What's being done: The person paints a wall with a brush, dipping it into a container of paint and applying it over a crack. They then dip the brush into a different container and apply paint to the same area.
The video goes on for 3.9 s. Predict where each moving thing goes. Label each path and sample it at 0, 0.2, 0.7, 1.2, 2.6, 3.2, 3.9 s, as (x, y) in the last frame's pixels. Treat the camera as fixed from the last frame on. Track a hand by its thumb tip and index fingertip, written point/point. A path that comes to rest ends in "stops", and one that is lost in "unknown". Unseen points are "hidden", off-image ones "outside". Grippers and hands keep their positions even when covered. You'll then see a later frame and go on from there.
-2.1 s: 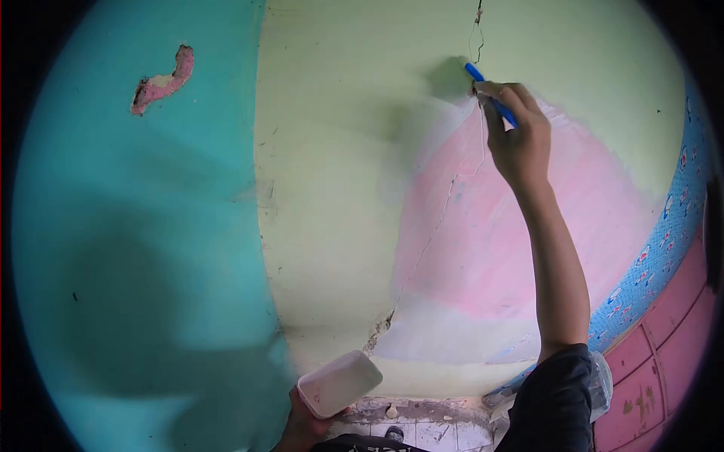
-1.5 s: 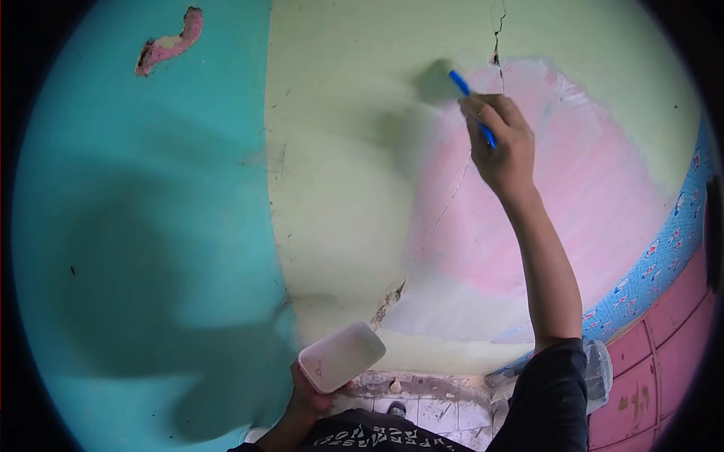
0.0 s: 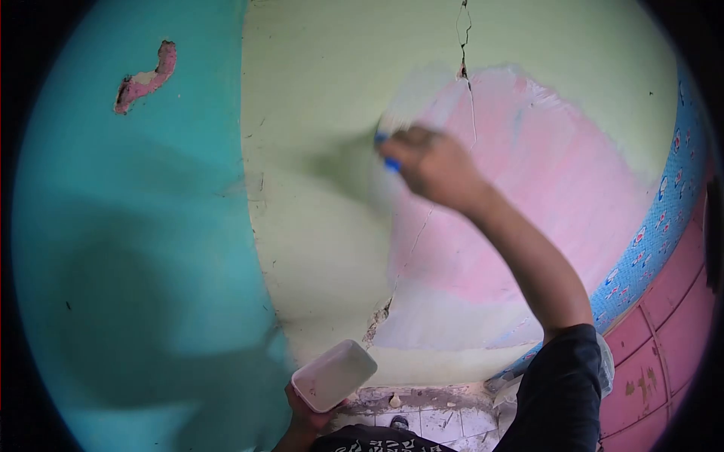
blue-handled paintbrush: (387, 145) (407, 114) (367, 237) (385, 217) (376, 301) (382, 282) (396, 257)
white rectangular plastic paint container: (334, 376) (333, 376) (324, 374) (302, 381) (301, 385) (298, 386) (308, 387)
left hand: (293, 378)/(321, 366) (300, 384)/(322, 366) (280, 379)/(309, 366) (261, 390)/(287, 374) (259, 393)/(284, 377) (257, 395)/(283, 380) (267, 394)/(292, 381)
right hand: (400, 159)/(383, 149) (409, 117)/(403, 102) (376, 264)/(359, 256) (394, 247)/(376, 236) (379, 308)/(369, 301) (390, 293)/(381, 284) (402, 272)/(397, 263)

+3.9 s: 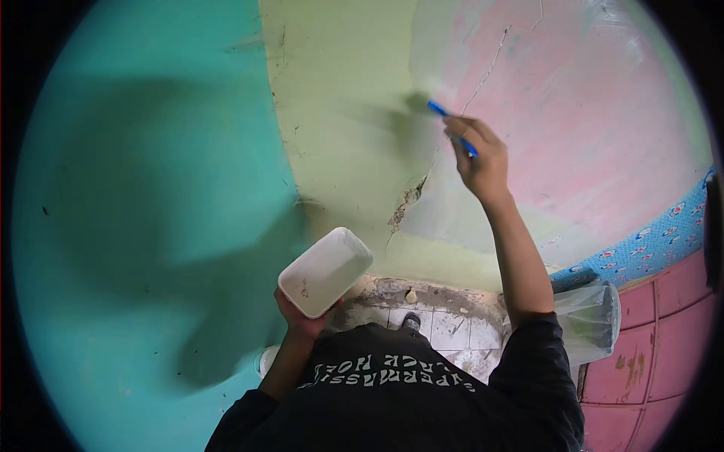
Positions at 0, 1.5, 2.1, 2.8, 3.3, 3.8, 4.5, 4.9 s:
blue-handled paintbrush: (447, 118) (422, 185) (425, 160) (421, 177) (483, 83) (436, 116) (484, 76) (422, 174)
white rectangular plastic paint container: (326, 272) (325, 287) (319, 286) (326, 277) (327, 279) (322, 281) (321, 274) (322, 271)
left hand: (279, 281)/(308, 265) (282, 299)/(310, 280) (273, 298)/(303, 278) (282, 287)/(311, 269) (282, 288)/(313, 270) (278, 290)/(307, 272) (276, 284)/(304, 266) (276, 280)/(307, 261)
right hand: (451, 138)/(447, 124) (422, 208)/(408, 194) (427, 193)/(413, 174) (422, 203)/(411, 189) (477, 118)/(471, 97) (447, 134)/(437, 119) (496, 91)/(492, 75) (428, 200)/(413, 188)

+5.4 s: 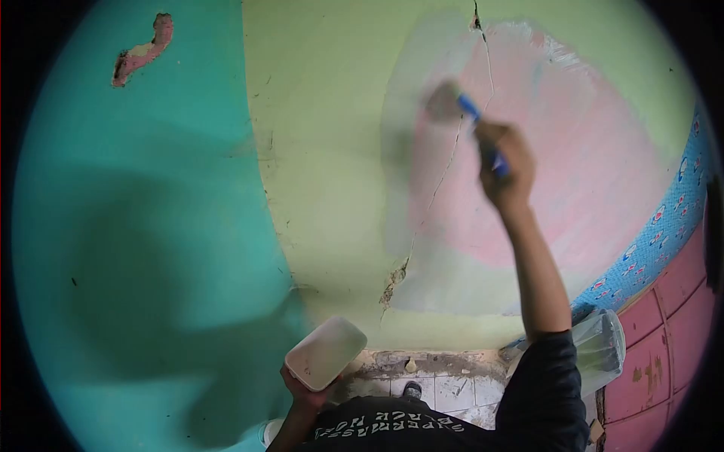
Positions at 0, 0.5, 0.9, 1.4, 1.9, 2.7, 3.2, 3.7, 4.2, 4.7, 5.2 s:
blue-handled paintbrush: (473, 115) (477, 90) (397, 228) (485, 81) (496, 83) (483, 159) (445, 262) (499, 293) (515, 318) (492, 334) (492, 332)
white rectangular plastic paint container: (326, 353) (325, 356) (323, 358) (327, 357) (334, 355) (337, 364) (356, 363) (401, 351) (454, 339) (465, 347) (463, 345)
left hand: (284, 360)/(311, 344) (283, 362)/(311, 346) (283, 366)/(309, 350) (286, 366)/(312, 351) (292, 359)/(320, 346) (295, 368)/(321, 353) (319, 374)/(343, 356) (358, 364)/(381, 343) (418, 348)/(433, 329) (431, 358)/(445, 334) (431, 356)/(445, 332)
right hand: (481, 137)/(476, 129) (485, 92)/(477, 72) (411, 233)/(394, 224) (494, 104)/(488, 96) (508, 84)/(499, 67) (496, 164)/(488, 149) (447, 288)/(439, 278) (510, 290)/(511, 283) (522, 316)/(527, 309) (495, 326)/(500, 316) (495, 326)/(498, 318)

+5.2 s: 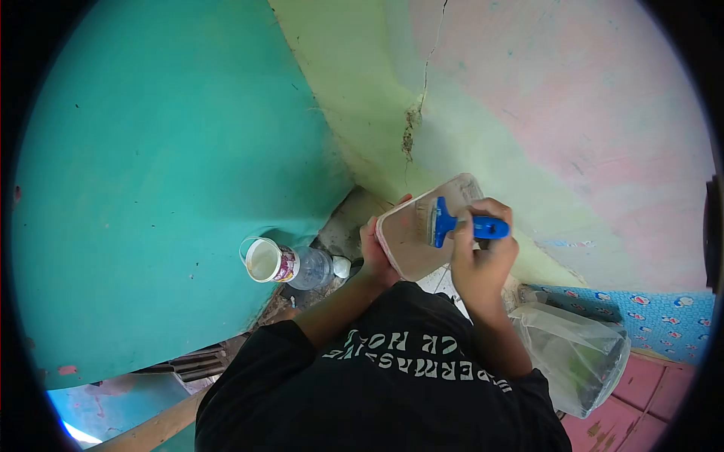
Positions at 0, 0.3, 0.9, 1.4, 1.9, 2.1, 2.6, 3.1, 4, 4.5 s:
blue-handled paintbrush: (455, 224) (452, 233) (464, 213) (450, 154) outside hidden outside outside (338, 44) hidden
white rectangular plastic paint container: (428, 226) (434, 231) (415, 214) (380, 185) (327, 160) (317, 160) (306, 158) (305, 158) (294, 154) (297, 163)
left hand: (375, 213)/(415, 196) (379, 213)/(420, 201) (364, 201)/(405, 191) (328, 177)/(367, 170) (286, 154)/(319, 149) (274, 155)/(309, 148) (263, 154)/(298, 149) (264, 150)/(298, 145) (253, 151)/(288, 144) (256, 158)/(290, 152)
right hand: (466, 218)/(473, 208) (461, 224)/(472, 213) (503, 208)/(504, 203) (491, 163)/(491, 159) outside unknown

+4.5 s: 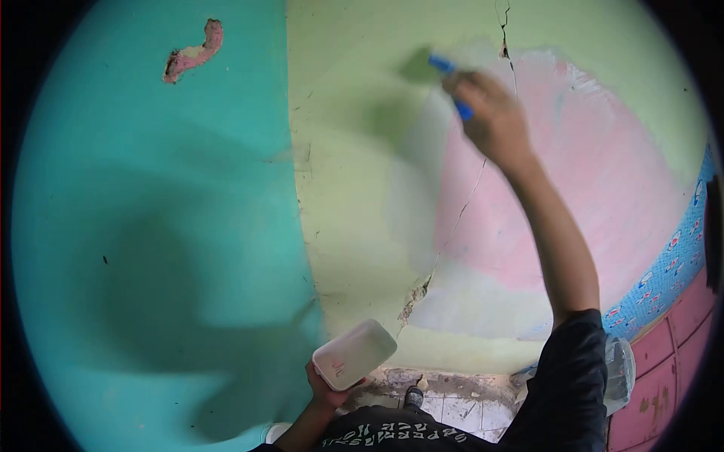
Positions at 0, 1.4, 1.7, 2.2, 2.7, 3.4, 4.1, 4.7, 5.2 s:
blue-handled paintbrush: (448, 75) (424, 80) (429, 93) (415, 156) (484, 43) (433, 210) (423, 244) (422, 252) (424, 228)
white rectangular plastic paint container: (354, 354) (362, 350) (362, 352) (350, 352) (332, 360) (325, 366) stops
left hand: (311, 355)/(341, 345) (320, 351)/(349, 340) (322, 351)/(351, 339) (308, 355)/(335, 343) (290, 366)/(317, 350) (287, 374)/(312, 360) (286, 372)/(313, 358) (290, 368)/(317, 355) (285, 371)/(313, 358)
right hand: (463, 98)/(444, 81) (437, 99)/(422, 90) (432, 96)/(424, 82) (412, 190)/(392, 175) (490, 54)/(486, 31) (436, 235)/(430, 221) (422, 270)/(414, 260) (418, 279)/(416, 266) (426, 255)/(423, 243)

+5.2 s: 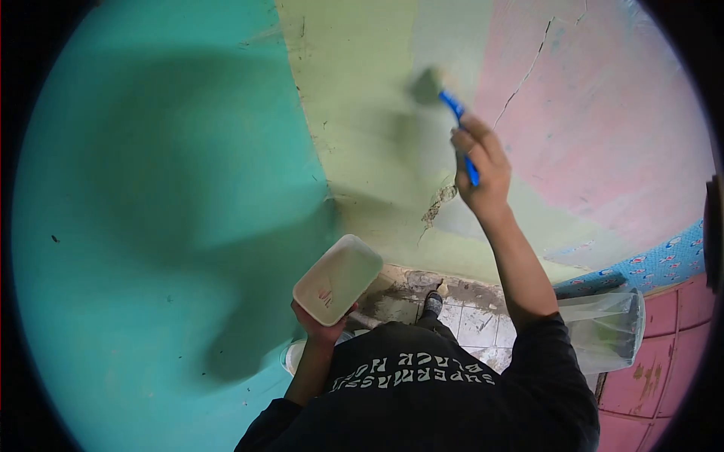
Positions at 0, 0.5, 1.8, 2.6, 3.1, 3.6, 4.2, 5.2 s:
blue-handled paintbrush: (457, 113) (413, 169) (410, 118) (427, 97) (440, 87) (416, 183) (438, 178) (512, 63)
left hand: (293, 292)/(323, 272) (287, 294)/(315, 271) (290, 300)/(320, 277) (310, 305)/(320, 277) (291, 295)/(321, 273) (294, 296)/(322, 274) (293, 295)/(321, 273) (302, 284)/(334, 264)
right hand: (459, 149)/(455, 132) (422, 181)/(417, 173) (418, 133)/(415, 120) (434, 128)/(425, 116) (455, 106)/(449, 92) (427, 197)/(417, 187) (445, 207)/(431, 194) (527, 83)/(519, 57)

